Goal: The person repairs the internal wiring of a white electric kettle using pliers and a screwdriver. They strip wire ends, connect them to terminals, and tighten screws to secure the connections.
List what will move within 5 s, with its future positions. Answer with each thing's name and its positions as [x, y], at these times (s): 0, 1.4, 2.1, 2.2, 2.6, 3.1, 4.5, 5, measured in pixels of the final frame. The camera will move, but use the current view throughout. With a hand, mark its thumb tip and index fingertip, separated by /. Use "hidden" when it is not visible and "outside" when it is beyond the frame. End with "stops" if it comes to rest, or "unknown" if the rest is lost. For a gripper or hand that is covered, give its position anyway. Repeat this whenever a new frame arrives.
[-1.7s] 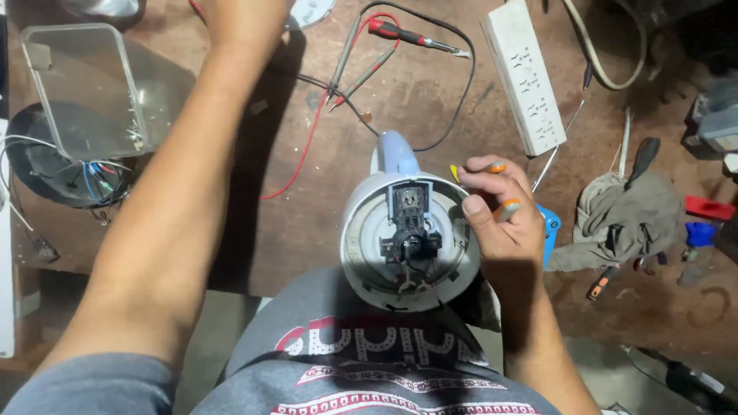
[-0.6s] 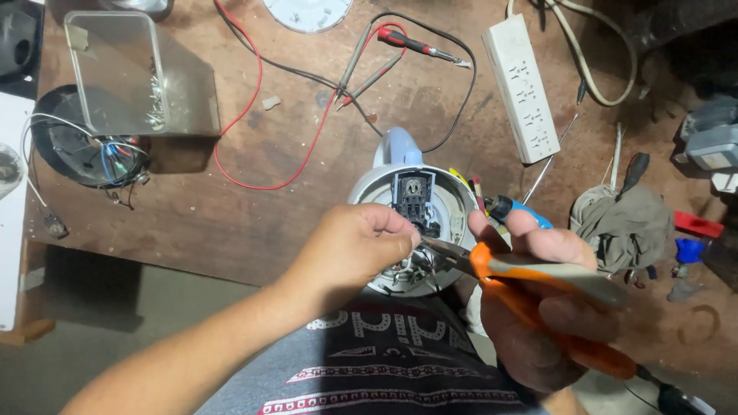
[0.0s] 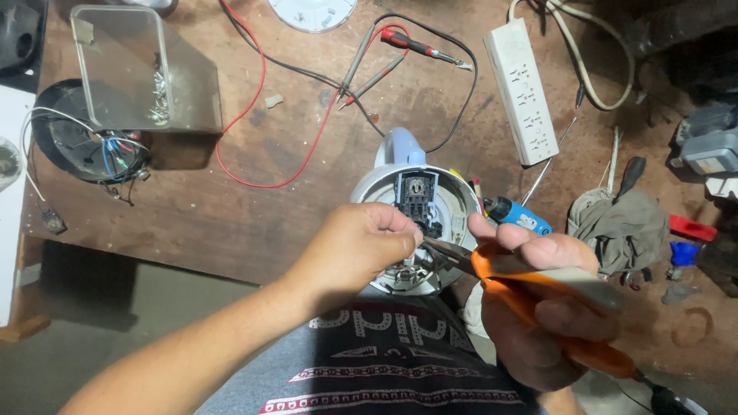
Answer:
orange and grey needle-nose pliers: [519, 284] [521, 285] [480, 307] [472, 305] [464, 301] [462, 297] [473, 304] [474, 298]
left hand: [414, 241]/[417, 249] [420, 235]/[421, 242] [401, 219]/[404, 175] stops
right hand: [541, 308]/[535, 250] [546, 313]/[544, 267] [473, 328]/[468, 324] [469, 333]/[461, 318] [459, 319]/[450, 299] [462, 319]/[452, 295] [469, 321]/[465, 303] [467, 311]/[467, 298]

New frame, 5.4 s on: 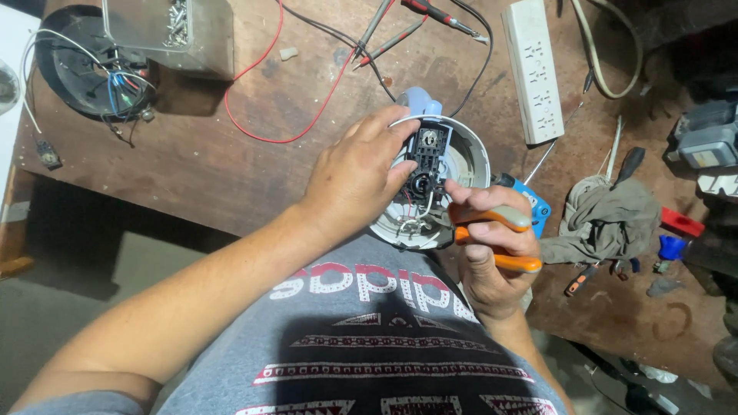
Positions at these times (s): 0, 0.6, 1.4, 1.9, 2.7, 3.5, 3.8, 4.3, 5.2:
orange and grey needle-nose pliers: [483, 234] [477, 233] [484, 233] [476, 227] [489, 229] [530, 185] [527, 181] [528, 181] [534, 176]
left hand: [411, 168]/[416, 123] [411, 169]/[416, 124] [412, 169]/[419, 123] [410, 168]/[415, 123] [411, 168]/[415, 123] [408, 181]/[415, 133] [401, 167]/[411, 140] outside outside
right hand: [472, 250]/[473, 232] [461, 247]/[463, 227] [477, 244]/[480, 227] [469, 240]/[471, 221] [492, 251]/[492, 228] [547, 199]/[549, 187] [548, 191]/[549, 177] [545, 195]/[548, 180] [554, 191]/[556, 178]

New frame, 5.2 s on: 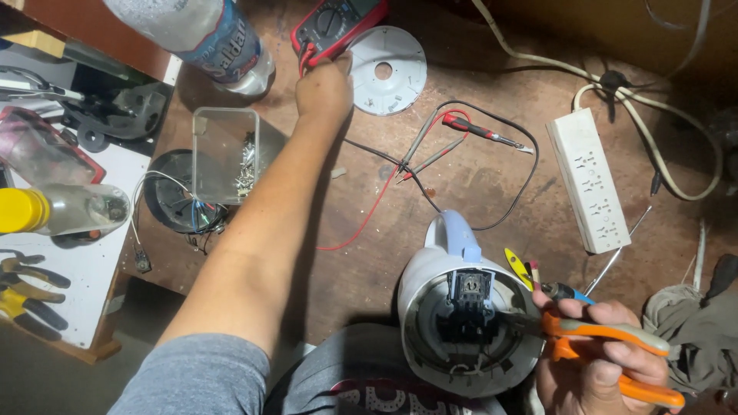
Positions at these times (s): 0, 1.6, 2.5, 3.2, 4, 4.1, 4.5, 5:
orange and grey needle-nose pliers: [586, 344] [599, 339] [623, 380] [620, 377] [625, 361] [609, 353] [588, 334] [585, 334]
left hand: [344, 77]/[348, 55] [412, 99]/[401, 113] [475, 350]/[474, 352] [475, 351]/[474, 354] [454, 319]/[455, 278] stops
right hand: [611, 369]/[612, 352] [617, 367]/[623, 333] outside/[680, 330] outside/[677, 336] [672, 388]/[680, 329] [646, 374]/[659, 323] [613, 349]/[630, 303] [608, 349]/[627, 304]

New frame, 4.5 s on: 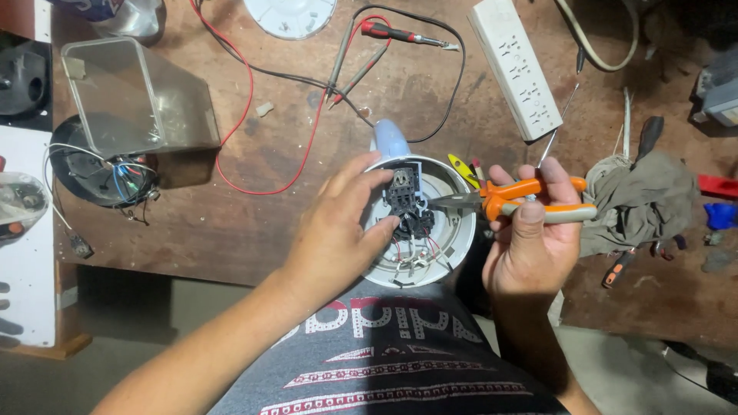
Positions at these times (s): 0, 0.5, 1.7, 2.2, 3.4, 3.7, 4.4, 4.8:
orange and grey needle-nose pliers: [513, 202] [509, 201] [480, 223] hidden hidden hidden hidden hidden
left hand: [392, 223]/[389, 176] [392, 223]/[389, 177] [366, 214]/[386, 175] [362, 219]/[388, 172] [308, 1]/[303, 10] [367, 137]/[380, 132] [369, 223]/[378, 216] [314, 162]/[323, 171]
right hand: [531, 204]/[549, 165] [526, 205]/[545, 166] [465, 229]/[461, 215] [463, 226]/[466, 205] [462, 216]/[468, 194] [464, 221]/[463, 192] [468, 243]/[474, 223] [469, 105]/[476, 80]

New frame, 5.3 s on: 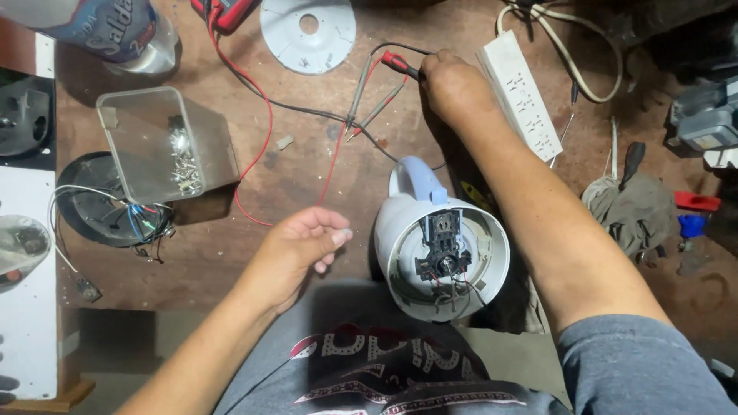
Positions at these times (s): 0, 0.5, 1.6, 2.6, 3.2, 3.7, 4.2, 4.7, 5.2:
red and black screwdriver: [408, 70] [550, 126] [532, 276] [524, 283] [519, 282] [511, 276] [534, 283] [538, 299] [529, 303]
left hand: [346, 236]/[346, 229] [377, 225]/[381, 221] [407, 246]/[416, 237] [409, 257]/[416, 243] [411, 259]/[412, 243] [409, 266]/[413, 250] [409, 264]/[420, 252] [429, 279]/[434, 268] [428, 286]/[433, 261]
right hand: [430, 79]/[432, 75] [506, 140]/[530, 118] [494, 275]/[522, 259] [486, 285]/[516, 266] [481, 282]/[510, 263] [477, 277]/[502, 259] [511, 283]/[526, 266] [510, 300]/[531, 282] [496, 303]/[517, 285]

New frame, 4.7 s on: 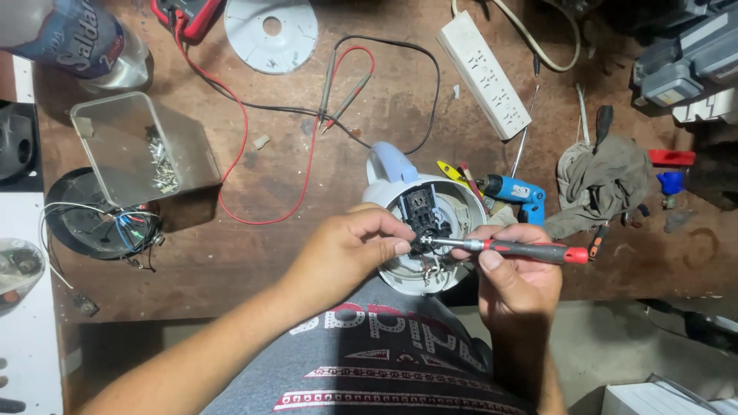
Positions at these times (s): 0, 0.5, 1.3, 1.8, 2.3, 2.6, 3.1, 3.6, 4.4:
red and black screwdriver: [511, 248] [502, 253] [526, 263] [500, 250] [514, 247] [531, 238] [539, 245] [520, 224] [509, 218]
left hand: [407, 243]/[411, 233] [408, 252]/[411, 228] [443, 227]/[467, 212] [419, 241]/[465, 190] [415, 220]/[440, 185] [400, 218]/[405, 178] [386, 205]/[416, 180] [390, 201]/[410, 178] [399, 193]/[414, 172]
right hand: [485, 253]/[505, 235] [473, 258]/[492, 240] [490, 250]/[516, 248] [473, 239]/[489, 233] [481, 238]/[495, 230] [502, 235]/[516, 227] [511, 245]/[520, 234] [500, 227]/[501, 217] [485, 220]/[491, 208]

